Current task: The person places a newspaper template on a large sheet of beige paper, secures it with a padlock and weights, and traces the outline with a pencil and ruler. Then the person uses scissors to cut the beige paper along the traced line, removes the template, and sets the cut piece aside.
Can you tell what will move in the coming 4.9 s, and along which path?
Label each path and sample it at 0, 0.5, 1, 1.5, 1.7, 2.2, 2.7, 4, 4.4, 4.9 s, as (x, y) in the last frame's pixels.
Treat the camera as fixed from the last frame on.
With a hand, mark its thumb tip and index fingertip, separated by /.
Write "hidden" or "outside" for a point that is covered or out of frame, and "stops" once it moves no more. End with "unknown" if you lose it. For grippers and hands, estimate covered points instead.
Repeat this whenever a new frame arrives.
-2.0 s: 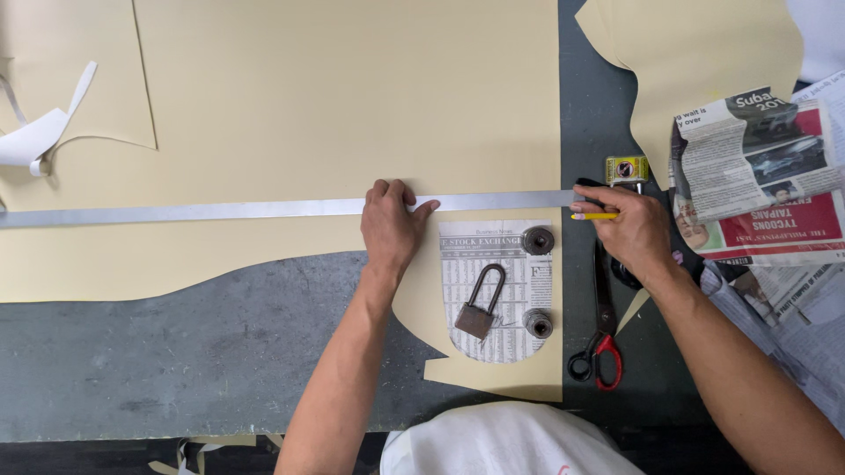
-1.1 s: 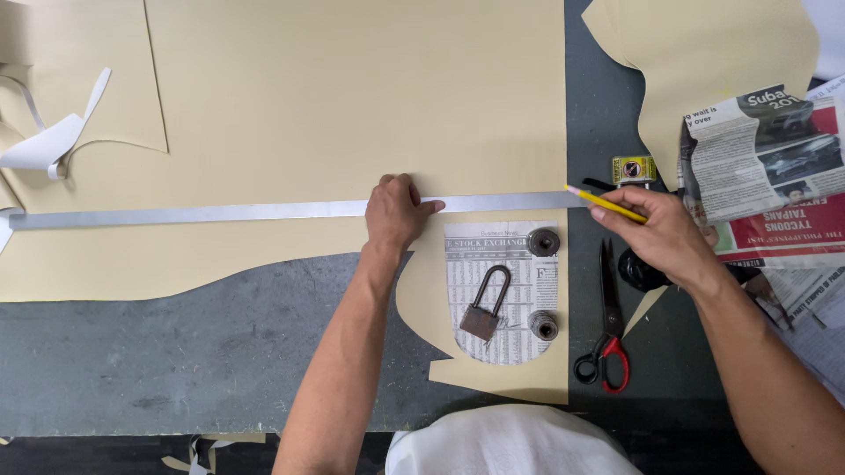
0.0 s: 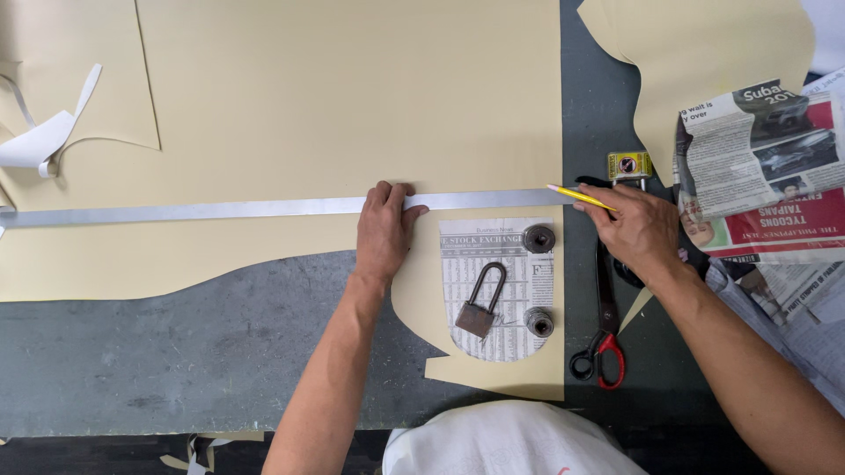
long metal ruler: (293, 207) (285, 210) (285, 210) (272, 213) (273, 217) (273, 219) (279, 219) (284, 238) stops
yellow pencil: (582, 197) (584, 200) (545, 193) (482, 226) (444, 227) (576, 225) (620, 251) (626, 395) stops
red and black scissors: (606, 323) (606, 323) (606, 323) (606, 323) (606, 323) (606, 323) (606, 323) (612, 353) (628, 376) (507, 457)
left hand: (423, 209)/(409, 193) (424, 210)/(410, 194) (423, 208)/(407, 196) (427, 215)/(408, 201) (426, 216)/(408, 203) (424, 217)/(405, 204) (418, 211)/(402, 197) (397, 373)/(390, 359) (410, 395)/(401, 383) (417, 379)/(407, 368)
right hand: (579, 208)/(581, 188) (578, 209)/(580, 190) (566, 207)/(553, 189) (504, 238)/(487, 221) (468, 241)/(451, 228) (595, 238)/(583, 224) (637, 292)/(632, 255) (599, 410)/(629, 351) (623, 462)/(622, 393) outside

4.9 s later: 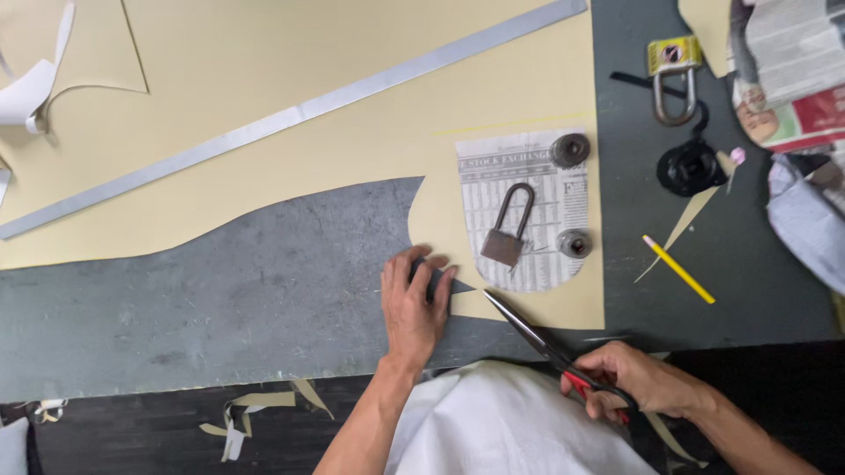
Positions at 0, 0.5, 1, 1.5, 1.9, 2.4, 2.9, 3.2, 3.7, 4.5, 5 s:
yellow pencil: (680, 269) (680, 269) (680, 269) (668, 320) (709, 216) stops
red and black scissors: (554, 355) (535, 347) (530, 343) (546, 358) (542, 353) (526, 336) (523, 333) (523, 334) (521, 337) (497, 324) (487, 315)
left hand: (452, 272)/(440, 261) (455, 274)/(442, 264) (477, 291)/(470, 282) (641, 308)/(650, 307) (668, 254)/(705, 236) (458, 259)/(446, 247) (459, 262)/(449, 251) (459, 261)/(448, 252) (458, 263)/(447, 252) stops
right hand: (585, 410)/(571, 399) (545, 411)/(537, 382) (530, 405)/(535, 378) (529, 399)/(533, 372) (528, 395)/(536, 374) (523, 393)/(530, 370) (517, 391)/(527, 365) (518, 393)/(524, 364) (513, 394)/(522, 375) (483, 381)/(494, 362) (467, 370)/(479, 354)

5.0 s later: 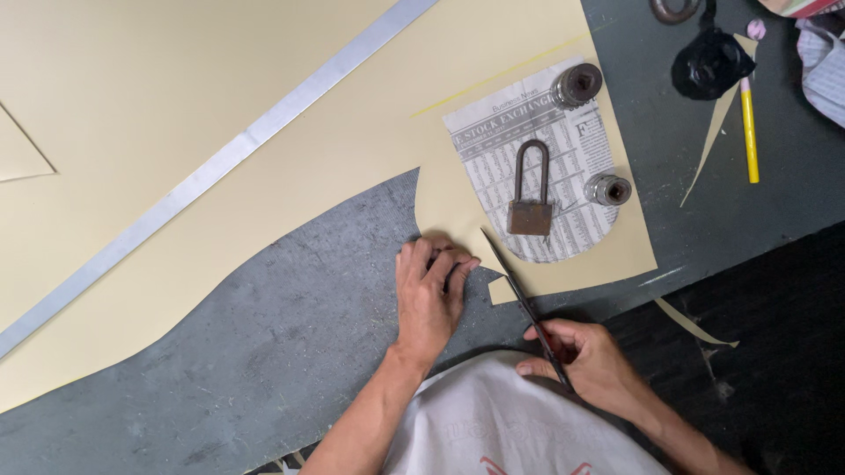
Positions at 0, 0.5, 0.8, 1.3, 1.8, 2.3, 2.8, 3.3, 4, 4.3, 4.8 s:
red and black scissors: (528, 310) (517, 298) (509, 283) (502, 269) (491, 245) (477, 204) (476, 192) (560, 185) outside outside outside
left hand: (473, 265)/(467, 258) (472, 266)/(465, 259) (471, 265)/(466, 259) (472, 266)/(464, 260) (471, 267)/(465, 259) (464, 266)/(461, 256) (467, 260)/(460, 251) (483, 242)/(473, 235) (636, 69)/(585, 12) (601, 89)/(579, 29) (600, 75)/(577, 16)
right hand: (521, 373)/(527, 348) (509, 364)/(516, 340) (501, 349)/(509, 323) (490, 330)/(495, 306) (478, 306)/(491, 292) (465, 269)/(477, 256) (464, 251)/(474, 242) (573, 245)/(574, 230) outside outside outside

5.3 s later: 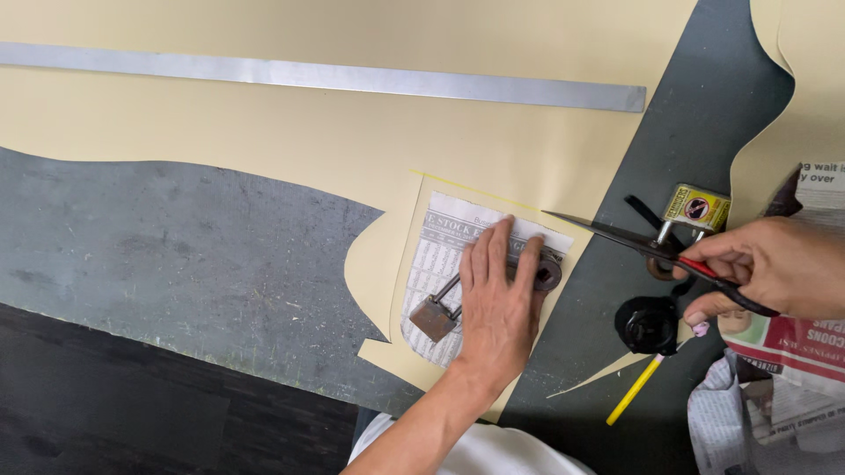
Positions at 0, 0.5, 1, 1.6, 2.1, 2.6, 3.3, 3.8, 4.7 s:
red and black scissors: (664, 255) (638, 241) (607, 230) (543, 213) (531, 201) (557, 232) (497, 243) (582, 215) (550, 321)
large metal socket weight: (543, 272) (543, 272) (543, 272) (543, 272) (543, 272) (543, 272) (543, 272) (543, 272) (543, 233)
small metal socket weight: (496, 360) (496, 360) (496, 360) (496, 360) (496, 360) (496, 360) (496, 360) (496, 360) (515, 335)
curved beige paper scrap: hidden hidden hidden hidden hidden (377, 264) (381, 279) (144, 328) (110, 325)
left hand: (537, 291)/(536, 234) (538, 290)/(479, 212) (537, 291)/(475, 212) (537, 288)/(468, 213) (543, 285)/(475, 208) (412, 291)/(370, 260) (382, 294)/(369, 284) (209, 341)/(143, 341) (474, 190)/(439, 133)
right hand: (693, 314)/(683, 283) (660, 303)/(664, 272) (629, 294)/(631, 261) (564, 281)/(569, 241) (546, 267)/(551, 232) (586, 306)/(593, 268) (530, 320)/(538, 281) (573, 300)/(573, 249) (510, 348)/(535, 332)

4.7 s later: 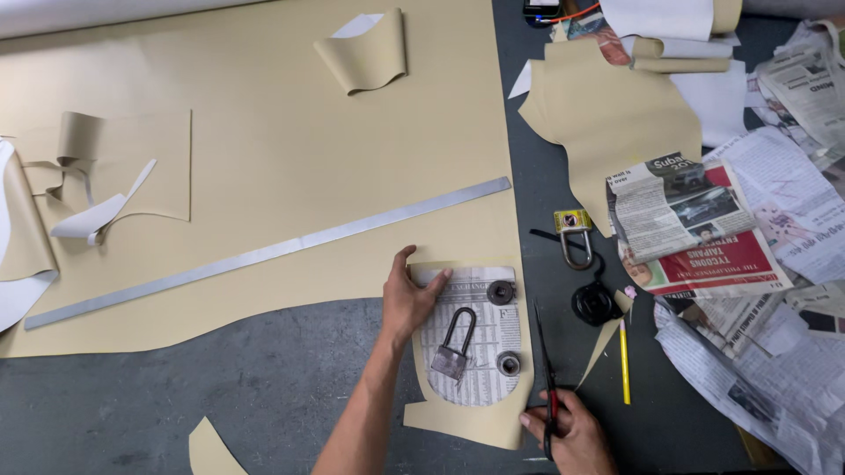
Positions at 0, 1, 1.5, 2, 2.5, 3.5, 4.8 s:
red and black scissors: (549, 381) (516, 351) outside outside outside outside outside
newspaper template: (469, 335) (386, 368) (342, 399) (350, 388) (336, 389) (332, 397) (343, 394)
rusty padlock: (453, 350) (386, 394) (345, 410) hidden hidden hidden hidden
large metal socket weight: (500, 292) (345, 335) (298, 380) (310, 377) (293, 380) (285, 390) (299, 382)
small metal socket weight: (508, 363) (408, 341) (360, 361) (374, 358) (361, 361) (354, 368) (365, 365)
beige paper piece with rounded end: (470, 351) (399, 370) (356, 395) (371, 384) (355, 387) (351, 395) (362, 392)
left hand: (445, 273)/(414, 250) (328, 404)/(302, 386) (322, 450)/(302, 415) (374, 425)/(404, 416) (367, 433)/(396, 414) (363, 455)/(391, 410) (373, 454)/(402, 410)
right hand: (528, 417)/(543, 399) (504, 403)/(525, 358) outside outside outside outside outside

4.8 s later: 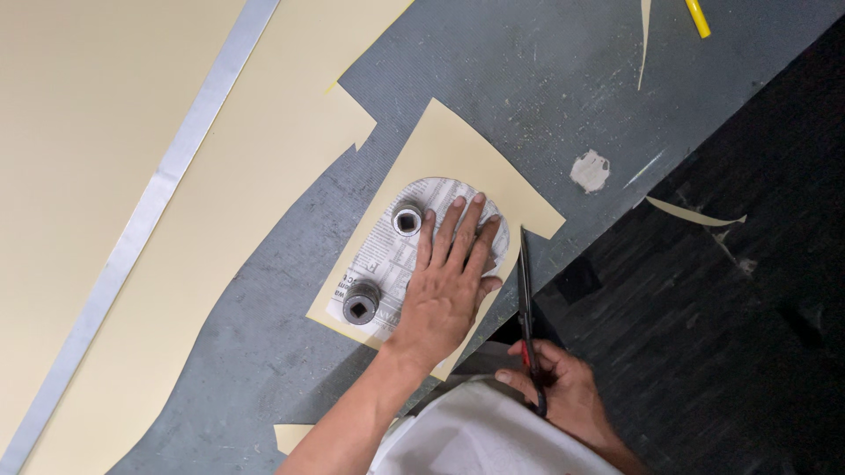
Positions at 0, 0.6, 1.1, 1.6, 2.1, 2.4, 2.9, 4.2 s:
red and black scissors: (527, 321) (553, 287) (564, 245) (573, 206) (576, 175) (577, 164) (573, 144) (555, 67)
newspaper template: (415, 267) (426, 254) (427, 235) (437, 221) (440, 213) (439, 212) (429, 208) (425, 197)
rusty padlock: hidden (424, 275) (433, 256) (441, 234) (445, 226) (445, 226) (421, 233) (426, 220)
large metal socket weight: (360, 303) (373, 290) (376, 275) (383, 254) (387, 244) (386, 243) (371, 240) (370, 234)
small metal socket weight: (407, 219) (416, 205) (418, 188) (421, 168) (426, 157) (428, 156) (417, 150) hidden
beige paper piece with rounded end: (430, 245) (439, 230) (439, 212) (444, 198) (445, 195) (443, 196) (432, 194) (432, 185)
left hand: (503, 284)/(493, 219) (514, 262)/(505, 196) (513, 243)/(498, 170) (490, 231)/(476, 151) (501, 214)/(480, 140) (506, 213)/(482, 141) (459, 156)/(392, 139) (469, 136)/(407, 116)
right hand: (500, 377)/(511, 358) (541, 349)/(544, 329) (568, 310)/(567, 286) (589, 269)/(584, 247) (598, 238)/(591, 215) (600, 225)/(599, 203) (605, 203)/(599, 181) (611, 103)/(596, 82)

